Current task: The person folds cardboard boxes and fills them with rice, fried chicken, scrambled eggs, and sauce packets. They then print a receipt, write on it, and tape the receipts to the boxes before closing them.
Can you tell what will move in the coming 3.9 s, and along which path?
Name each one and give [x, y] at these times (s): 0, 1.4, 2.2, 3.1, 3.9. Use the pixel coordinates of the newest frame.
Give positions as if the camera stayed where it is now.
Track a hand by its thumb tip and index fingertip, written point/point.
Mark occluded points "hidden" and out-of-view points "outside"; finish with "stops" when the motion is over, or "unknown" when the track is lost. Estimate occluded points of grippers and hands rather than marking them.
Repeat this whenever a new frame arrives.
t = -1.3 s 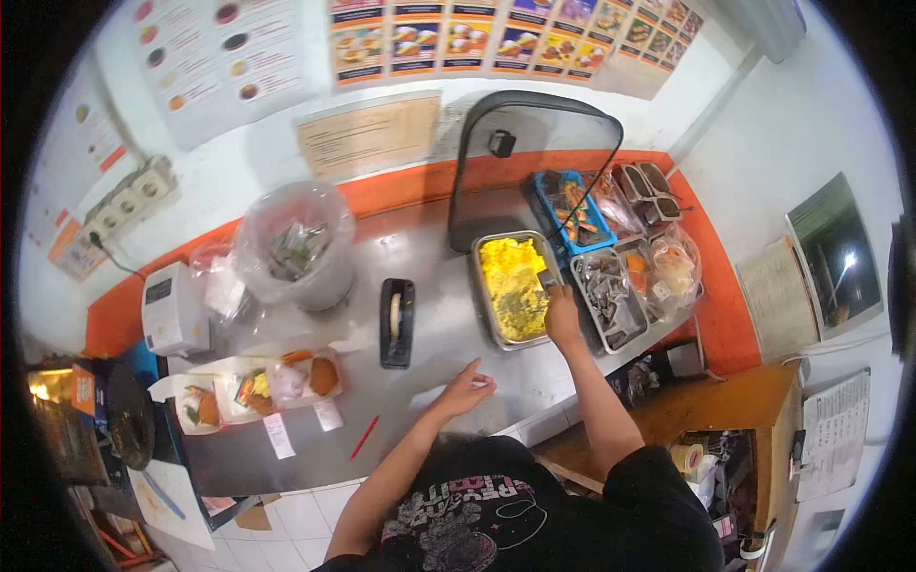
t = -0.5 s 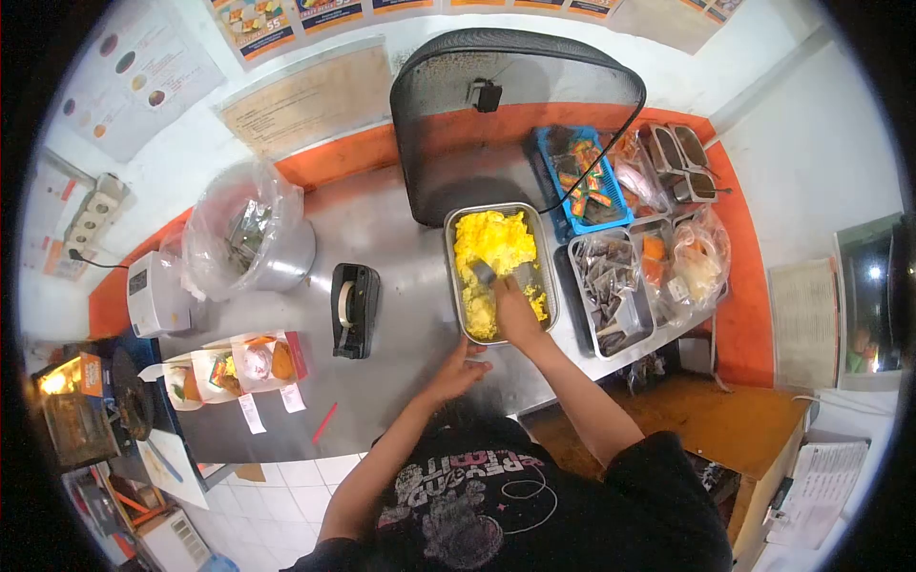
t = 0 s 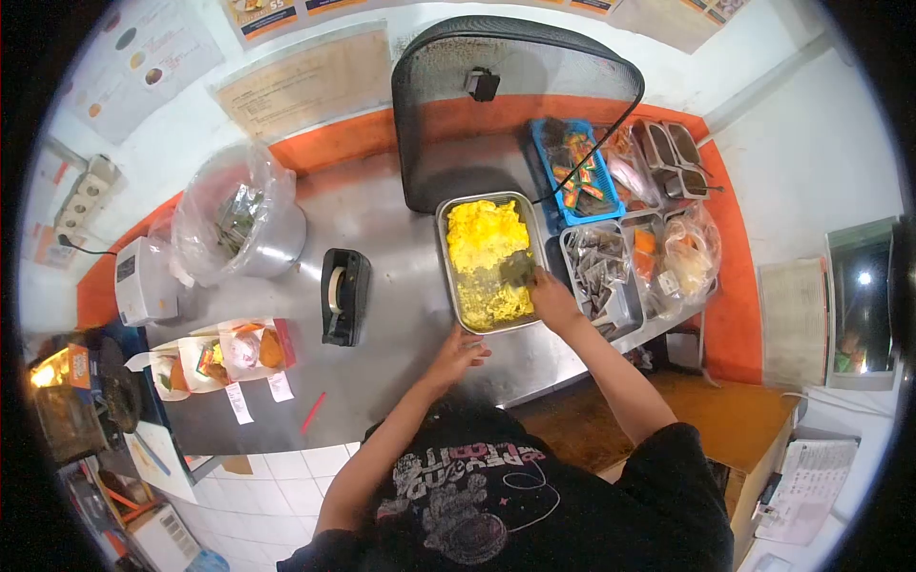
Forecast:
metal serving spoon: [518, 270] [508, 301] [488, 314] [525, 302] [535, 304]
left hand: [483, 342]/[468, 314] [477, 341]/[453, 305] [477, 341]/[449, 311] [482, 335]/[454, 309] [472, 322]/[462, 311]
right hand: [535, 298]/[535, 296] [515, 317]/[511, 308] [513, 323]/[505, 318] [551, 307]/[549, 306] [562, 305]/[555, 307]

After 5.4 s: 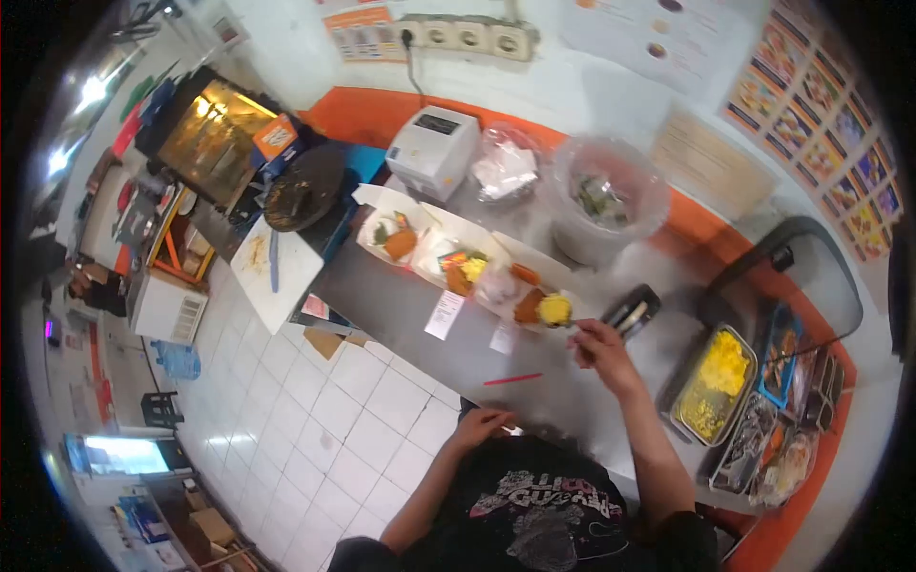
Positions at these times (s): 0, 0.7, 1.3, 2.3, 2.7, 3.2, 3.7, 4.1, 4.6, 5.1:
metal serving spoon: [561, 317] [367, 221] [659, 324] [740, 401] hidden hidden hidden hidden hidden hidden
black mesh food cover: [780, 286] [780, 286] [780, 286] [721, 392] [698, 376] stops
red pen: [512, 379] [512, 379] [512, 379] [512, 379] [512, 379] [525, 363] [512, 344] [500, 347] [509, 356] [509, 356]
cardboard meal box: [515, 295] [515, 295] [515, 295] [515, 295] [515, 295] [515, 295] [515, 295] [515, 295] [515, 295] [536, 311]
left hand: [506, 417]/[512, 416] [340, 426]/[344, 420] [466, 326]/[474, 301] [636, 454]/[658, 443] [471, 350]/[488, 337] [470, 350]/[488, 340] [467, 349]/[486, 339] [465, 349]/[484, 338] [472, 316]/[476, 289] [489, 319]/[500, 292]
right hand: [581, 330]/[575, 322] [409, 242]/[405, 227] [652, 349]/[654, 339] [728, 487]/[725, 476] [550, 403]/[551, 388] [515, 356]/[519, 351] [504, 338]/[505, 332] [501, 343]/[499, 338] [547, 321]/[562, 301] [549, 349]/[551, 316]

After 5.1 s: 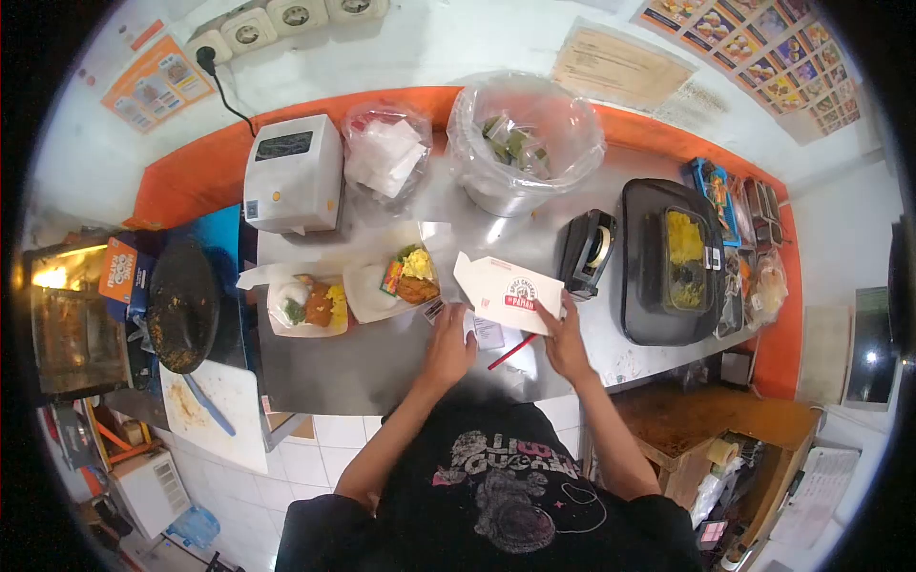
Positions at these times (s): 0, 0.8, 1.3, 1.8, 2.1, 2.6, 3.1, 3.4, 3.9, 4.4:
cardboard meal box: [508, 293] [515, 294] [512, 296] [523, 287] [522, 288] [521, 282] [522, 281] [520, 281] [521, 282] [520, 274]
white paper receipt: [488, 335] [488, 335] [488, 335] [488, 335] [488, 335] [488, 335] [488, 335] [488, 335] [515, 338] [524, 308]
left hand: [477, 333]/[469, 299] [495, 319]/[486, 268] [481, 324]/[491, 290] [509, 311]/[523, 276] [509, 307]/[523, 275] [514, 306]/[519, 273] [511, 309]/[519, 272] [510, 309]/[520, 273] [516, 308]/[518, 273] [530, 284]/[523, 247]
right hand: [550, 325]/[537, 295] [533, 321]/[556, 288] [538, 326]/[541, 292] [593, 276]/[597, 277] [587, 295]/[583, 299] [582, 299]/[579, 304] [527, 304]/[523, 313] [519, 309]/[519, 316] [527, 337]/[535, 338] [527, 314]/[528, 301]

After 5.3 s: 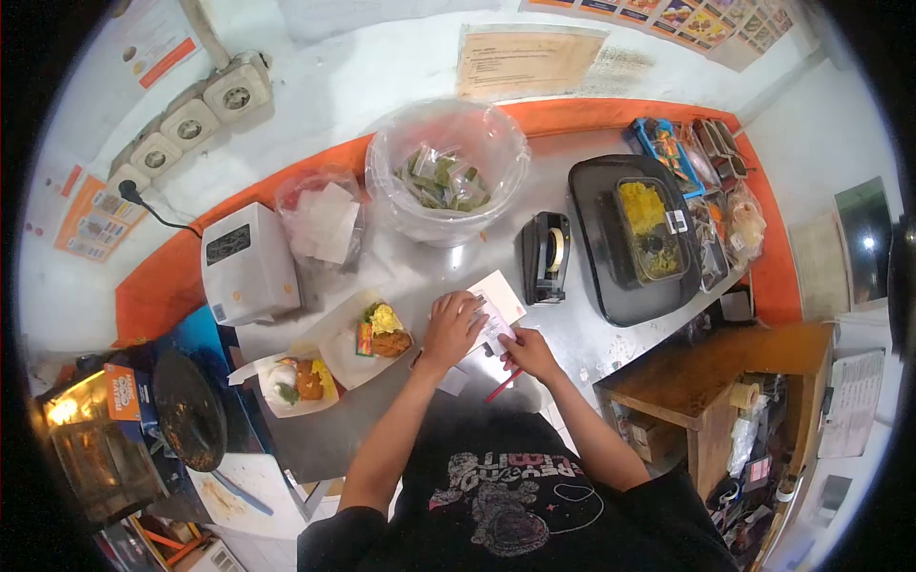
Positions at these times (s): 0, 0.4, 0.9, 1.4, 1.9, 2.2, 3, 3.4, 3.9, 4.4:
cardboard meal box: [484, 307] [482, 308] [484, 308] [476, 311] [483, 310] [488, 309] [472, 314] stops
white paper receipt: [495, 326] [490, 316] [492, 316] [486, 317] [490, 315] [498, 316] [475, 325] [467, 320] [467, 320] [476, 315]
left hand: [484, 316]/[479, 305] [494, 323]/[480, 303] [493, 323]/[478, 301] [491, 324]/[476, 301] [491, 323]/[476, 299] [495, 323]/[482, 298] [483, 332]/[472, 299] [473, 327]/[472, 301] [472, 330]/[480, 328] [463, 320]/[453, 315]
right hand: [500, 332]/[502, 343] [535, 308]/[546, 300] [555, 303]/[553, 309] [497, 309]/[505, 301] [552, 281]/[550, 287] [559, 301]/[555, 309] [480, 323]/[479, 318] [483, 316]/[487, 327] [482, 325]/[487, 336] [474, 313]/[489, 304]

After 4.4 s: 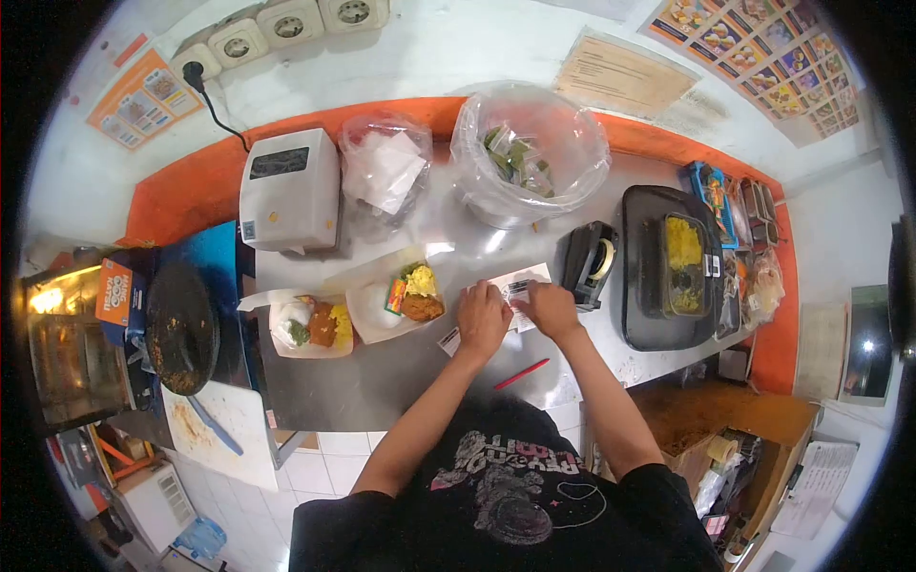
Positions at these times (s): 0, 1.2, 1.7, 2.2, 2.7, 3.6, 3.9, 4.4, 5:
red pen: [521, 373] [513, 378] [455, 367] [456, 365] [462, 367] stops
cardboard meal box: [396, 300] [396, 300] [396, 300] [396, 300] [396, 300] [398, 300] [413, 341] stops
white paper receipt: [451, 342] [428, 344] [425, 348] [425, 347] [424, 348] [446, 375] stops
left hand: [503, 302]/[496, 294] [432, 360]/[415, 334] [432, 369]/[410, 335] [433, 373]/[409, 336] [434, 376]/[410, 337] [367, 331]/[352, 312] [383, 379]/[359, 339] [394, 369]/[370, 331] [404, 390]/[373, 345]
right hand: [517, 298]/[532, 293] [526, 375]/[523, 362] [441, 368]/[442, 363] [442, 366]/[442, 360] [448, 369]/[446, 365] [454, 320]/[423, 292] [462, 367]/[444, 334] [446, 358]/[447, 322] [446, 373]/[447, 327]

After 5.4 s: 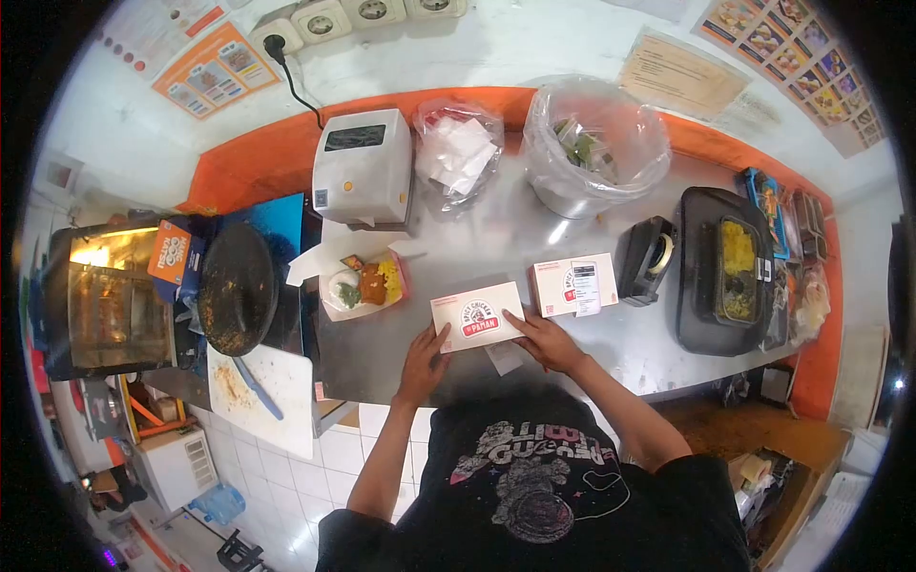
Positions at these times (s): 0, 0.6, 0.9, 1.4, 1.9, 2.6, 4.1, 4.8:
cardboard meal box: [478, 317] [478, 317] [485, 315] [487, 314] [489, 315] [479, 312] [456, 314] [456, 314]
cardboard meal box: [361, 285] [361, 285] [361, 285] [361, 285] [361, 285] [361, 285] [340, 292] [335, 311]
left hand: [451, 351]/[447, 321] [455, 352]/[456, 327] [486, 343]/[482, 309] [487, 339]/[483, 317] [493, 343]/[485, 322] [491, 337]/[479, 316] [338, 331]/[311, 294] [324, 323]/[311, 294]
right hand: [519, 342]/[507, 309] [521, 341]/[505, 317] [512, 339]/[516, 303] [605, 315]/[605, 297] [657, 289]/[649, 290] [493, 337]/[495, 340] [370, 305]/[360, 257] [356, 317]/[368, 289]

